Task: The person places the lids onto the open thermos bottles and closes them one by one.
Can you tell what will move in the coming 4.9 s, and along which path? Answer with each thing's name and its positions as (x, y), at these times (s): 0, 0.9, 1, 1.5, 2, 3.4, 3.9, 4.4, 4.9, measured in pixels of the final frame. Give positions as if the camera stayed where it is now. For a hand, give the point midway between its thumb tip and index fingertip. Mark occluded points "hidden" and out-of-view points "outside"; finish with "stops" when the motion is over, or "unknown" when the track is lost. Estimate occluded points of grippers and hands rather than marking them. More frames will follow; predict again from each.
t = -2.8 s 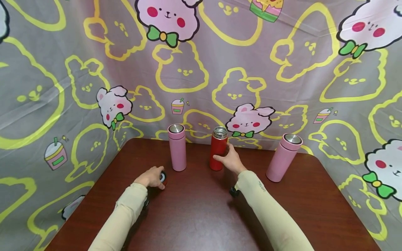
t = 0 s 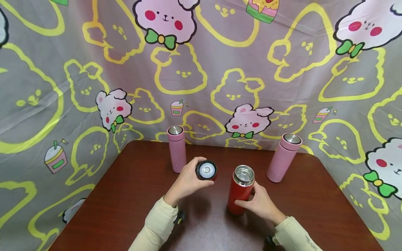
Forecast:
red thermos lid with steel top: (206, 171) (208, 168) (208, 168) (208, 166) (212, 166) (235, 167) (243, 170) stops
left hand: (210, 171) (211, 169) (211, 168) (212, 165) (216, 166) (239, 166) (246, 168) stops

